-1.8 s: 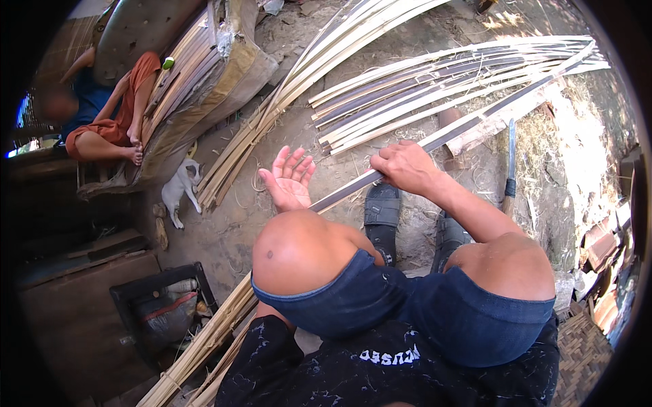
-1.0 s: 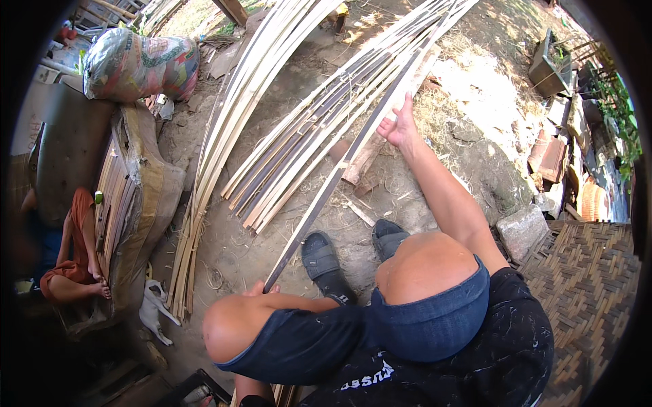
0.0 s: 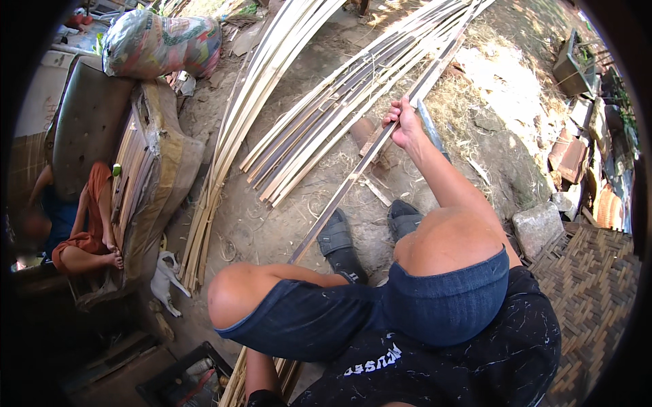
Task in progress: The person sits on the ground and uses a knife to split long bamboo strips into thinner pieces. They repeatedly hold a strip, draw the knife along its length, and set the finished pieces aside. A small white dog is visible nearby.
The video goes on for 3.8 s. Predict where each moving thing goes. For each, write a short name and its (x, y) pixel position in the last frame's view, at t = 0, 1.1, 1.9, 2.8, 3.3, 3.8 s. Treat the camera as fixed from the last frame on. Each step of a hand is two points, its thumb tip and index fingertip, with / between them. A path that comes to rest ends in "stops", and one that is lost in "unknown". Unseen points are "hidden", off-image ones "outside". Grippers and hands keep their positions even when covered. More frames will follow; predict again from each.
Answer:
long dark-faced bamboo strip: (375, 149) (367, 138) (364, 122) (364, 116) (357, 123) (353, 120)
pale frayed bamboo shaving: (479, 171) (479, 171) (479, 171) (479, 171) (479, 171) (499, 149)
left hand: (284, 290)/(274, 286) (289, 210)/(285, 195) (336, 150)/(336, 170) (336, 142)/(337, 160) (339, 142)/(342, 159) (334, 144)/(337, 162)
right hand: (406, 96)/(393, 103) (390, 103)/(377, 114) (476, 178)/(482, 175) (475, 196)/(479, 198) (515, 182)/(515, 185) (514, 174)/(512, 182)

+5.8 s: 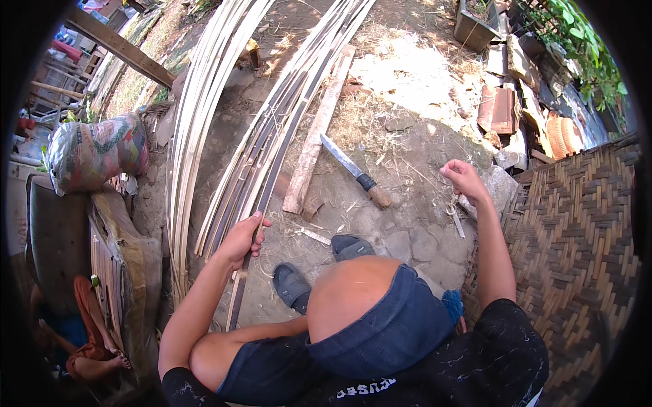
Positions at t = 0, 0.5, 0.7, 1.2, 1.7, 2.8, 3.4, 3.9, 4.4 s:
thin bamboo fiber tie: hidden (430, 175) (445, 149) (452, 166) (440, 150) (418, 149) (430, 133) (294, 194) (286, 219)
left hand: (260, 215)/(270, 228) (259, 213)/(269, 226) (265, 214)/(275, 228) (263, 212)/(272, 226) (261, 214)/(271, 229) (264, 215)/(273, 229) (264, 214)/(274, 227) (278, 212)/(283, 223) (280, 216)/(280, 225)
right hand: (443, 177)/(446, 180) (433, 175)/(436, 174) (455, 159)/(456, 159) (459, 155)/(457, 162) (445, 141)/(442, 147) (422, 155)/(426, 152) (439, 127)/(432, 140) (302, 187)/(295, 190) (288, 225)/(292, 235)

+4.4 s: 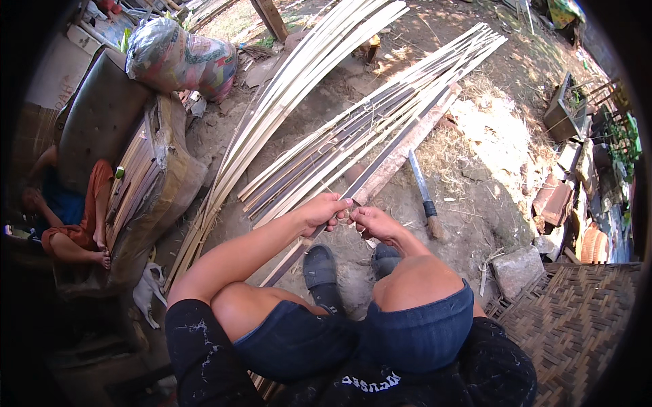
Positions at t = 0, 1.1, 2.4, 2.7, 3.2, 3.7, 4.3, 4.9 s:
thin bamboo fiber tie: (354, 207) (458, 170) (350, 207) (352, 208) (350, 199) (361, 203) (355, 199) (351, 196)
right hand: (351, 213)/(350, 223) (468, 178)/(468, 170) (353, 203)/(348, 207) (359, 207)/(361, 203) (358, 200)/(351, 199) (409, 186)/(407, 179) (361, 206)/(364, 206) (357, 200)/(357, 203)

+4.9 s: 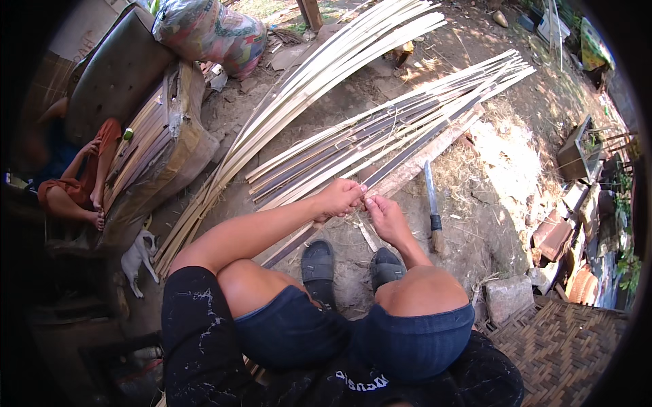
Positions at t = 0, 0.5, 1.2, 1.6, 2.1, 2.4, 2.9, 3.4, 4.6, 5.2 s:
long dark-faced bamboo strip: (375, 178) (376, 181) (379, 183) (378, 181) (376, 182) (383, 183) (383, 189) (386, 196) (400, 184) (399, 186)
thin bamboo fiber tie: (364, 196) (363, 200) (371, 200) (366, 200) (365, 197) (374, 201) (367, 205) (368, 208) (365, 225) (359, 231)
left hand: (366, 189)/(363, 201) (366, 194)/(363, 205) (367, 200)/(367, 206) (365, 198)/(368, 201) (366, 203)/(369, 197) (371, 204)/(372, 205) (366, 205)/(364, 213) (370, 206)/(368, 212) (398, 194)/(391, 192) (396, 194)/(386, 195)
right hand: (369, 201)/(368, 204) (368, 202)/(368, 201) (377, 194)/(375, 198) (364, 207)/(362, 210) (371, 198)/(375, 199) (382, 195)/(383, 193) (371, 203)/(370, 205) (371, 210)/(372, 209) (369, 225)/(366, 223) (372, 223)/(369, 224)

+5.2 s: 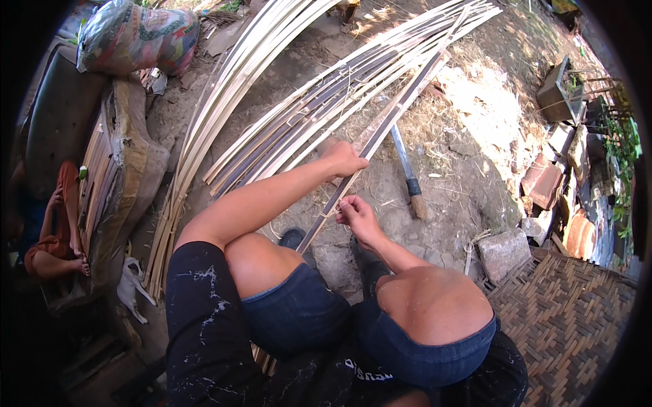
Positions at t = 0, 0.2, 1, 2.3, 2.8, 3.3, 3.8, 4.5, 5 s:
long dark-faced bamboo strip: (365, 156) (366, 155) (367, 152) (369, 147) (366, 150) (371, 145) stops
thin bamboo fiber tie: (330, 214) (329, 215) (328, 212) (325, 218) (323, 224) (314, 233) (313, 242) (315, 247) (313, 248)
left hand: (363, 166)/(352, 168) (362, 165)/(351, 168) (363, 161)/(358, 156) (371, 156)/(363, 152) (361, 159)/(358, 155) (367, 155)/(360, 151) (372, 153)/(365, 152) (377, 152)/(369, 148) (372, 151)/(366, 151)
right hand: (342, 202)/(340, 204) (341, 202)/(338, 204) (340, 203)/(339, 204) (332, 209)/(329, 212) (328, 218)/(327, 221) (321, 229)/(321, 233) (320, 237)/(321, 240) (318, 247)/(319, 250) (318, 248)/(318, 252)

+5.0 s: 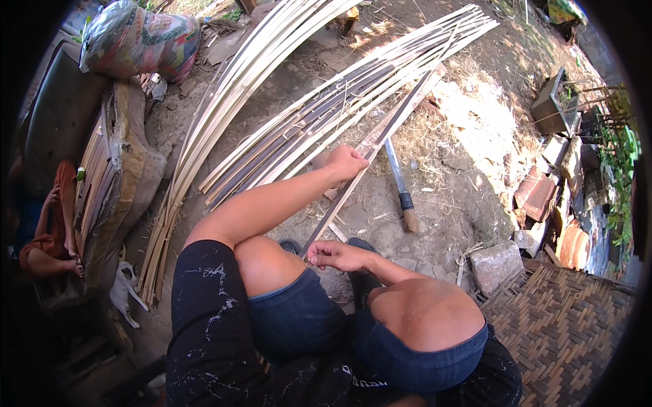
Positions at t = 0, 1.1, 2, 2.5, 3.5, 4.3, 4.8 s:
long dark-faced bamboo strip: (368, 158) (355, 173) (343, 175) (344, 169) (338, 166) (343, 173) (342, 175)
thin bamboo fiber tie: (307, 259) (306, 246) (296, 238) (299, 226) (296, 219) (301, 225) (304, 227)
left hand: (366, 165)/(360, 165) (376, 153)/(371, 154) (361, 162)/(359, 162) (347, 165)/(349, 153) (341, 153)/(346, 145) (338, 150)/(348, 147) (344, 188)/(336, 175)
right hand: (311, 260)/(311, 263) (318, 237)/(316, 239) (312, 223)/(311, 224) (315, 214)/(314, 215) (315, 207)/(312, 205) (317, 209)/(312, 199) (319, 211)/(314, 198)

